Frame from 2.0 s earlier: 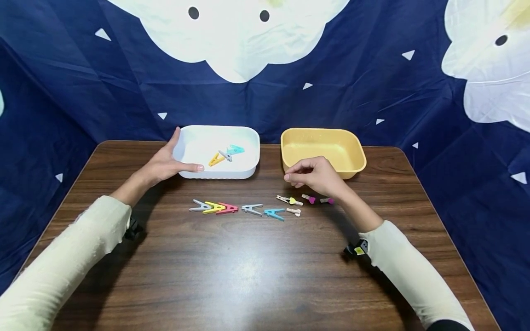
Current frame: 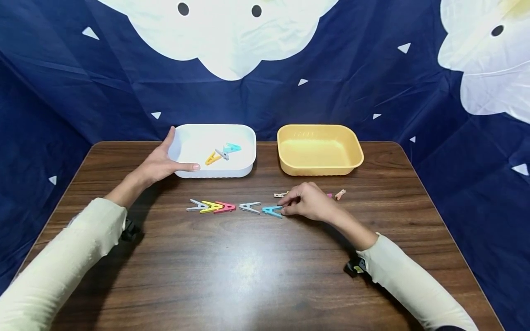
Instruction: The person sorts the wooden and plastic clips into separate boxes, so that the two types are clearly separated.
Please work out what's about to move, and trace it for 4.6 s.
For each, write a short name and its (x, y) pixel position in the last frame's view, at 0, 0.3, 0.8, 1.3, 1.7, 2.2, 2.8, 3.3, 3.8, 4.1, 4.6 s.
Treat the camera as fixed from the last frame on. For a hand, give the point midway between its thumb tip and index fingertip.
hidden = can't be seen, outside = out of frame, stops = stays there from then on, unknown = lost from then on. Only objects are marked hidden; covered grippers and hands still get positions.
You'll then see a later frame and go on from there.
blue plastic clothespin: (272, 211) (272, 211) (273, 212) (271, 204) (265, 190) (252, 166) (235, 150) (225, 137) (221, 134) (221, 136) (206, 144)
right hand: (273, 210) (272, 210) (274, 211) (272, 203) (265, 188) (253, 166) (236, 148) (226, 137) (222, 134) (221, 134) (228, 136)

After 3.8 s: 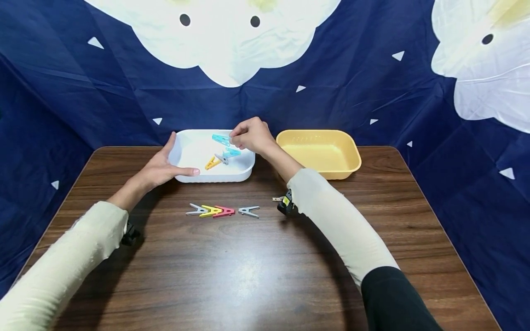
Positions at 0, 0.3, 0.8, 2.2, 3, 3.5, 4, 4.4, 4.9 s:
blue plastic clothespin: (221, 139) (221, 141) (206, 149) stops
gray plastic clothespin: (248, 211) (248, 211) (248, 211) (248, 211) (248, 211) (248, 211) (248, 212) (249, 210) (251, 196)
right hand: (222, 139) (221, 139) (228, 140) (246, 163) (246, 196) (248, 210) (248, 212) (248, 209) (251, 195)

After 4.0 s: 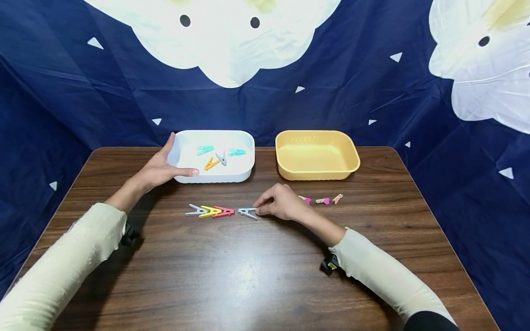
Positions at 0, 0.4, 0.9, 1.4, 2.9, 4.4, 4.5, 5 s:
gray plastic clothespin: (248, 212) (249, 211) (250, 196) (251, 182) (233, 144) (236, 162) stops
right hand: (247, 212) (248, 209) (250, 196) (252, 181) (233, 146) (234, 156) (234, 159) (237, 173)

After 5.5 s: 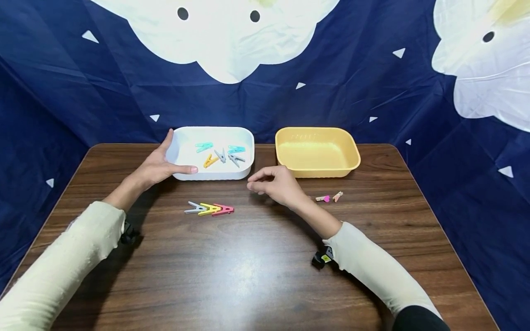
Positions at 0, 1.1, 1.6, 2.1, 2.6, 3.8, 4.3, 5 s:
red plastic clothespin: (224, 210) (224, 210) (223, 209) (224, 210) (232, 202) (233, 169) (230, 153) (216, 141)
right hand: (240, 186) (225, 209) (223, 213) (224, 211) (231, 204) (234, 173) (230, 158) (216, 147)

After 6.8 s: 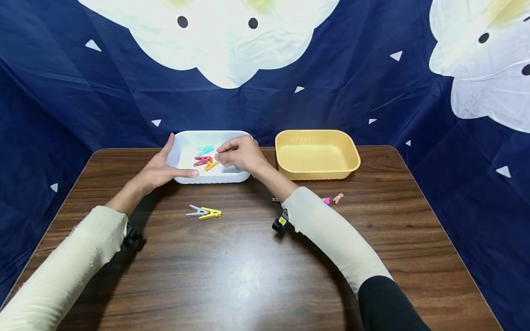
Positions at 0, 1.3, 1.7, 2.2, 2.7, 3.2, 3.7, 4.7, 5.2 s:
yellow plastic clothespin: (211, 212) (211, 212) (211, 212) (211, 212) (212, 212) (213, 209) (219, 194) (220, 160) (219, 153)
right hand: (208, 156) (216, 187) (214, 203) (211, 215) (211, 214) (213, 210) (220, 197) (221, 161) (220, 155)

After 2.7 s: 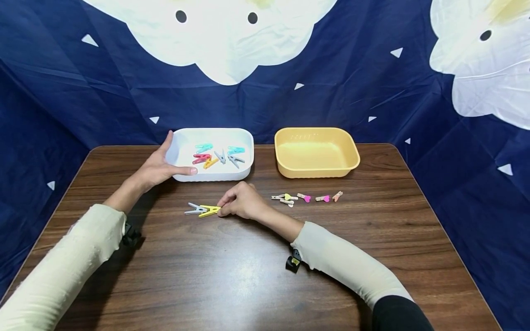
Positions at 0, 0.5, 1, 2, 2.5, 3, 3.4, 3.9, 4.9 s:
yellow plastic clothespin: (210, 211) (212, 207) (218, 192) (219, 157) (218, 151) (222, 166) stops
right hand: (210, 213) (212, 208) (219, 195) (220, 159) (219, 153) (217, 158) (214, 169) (207, 189) (196, 216)

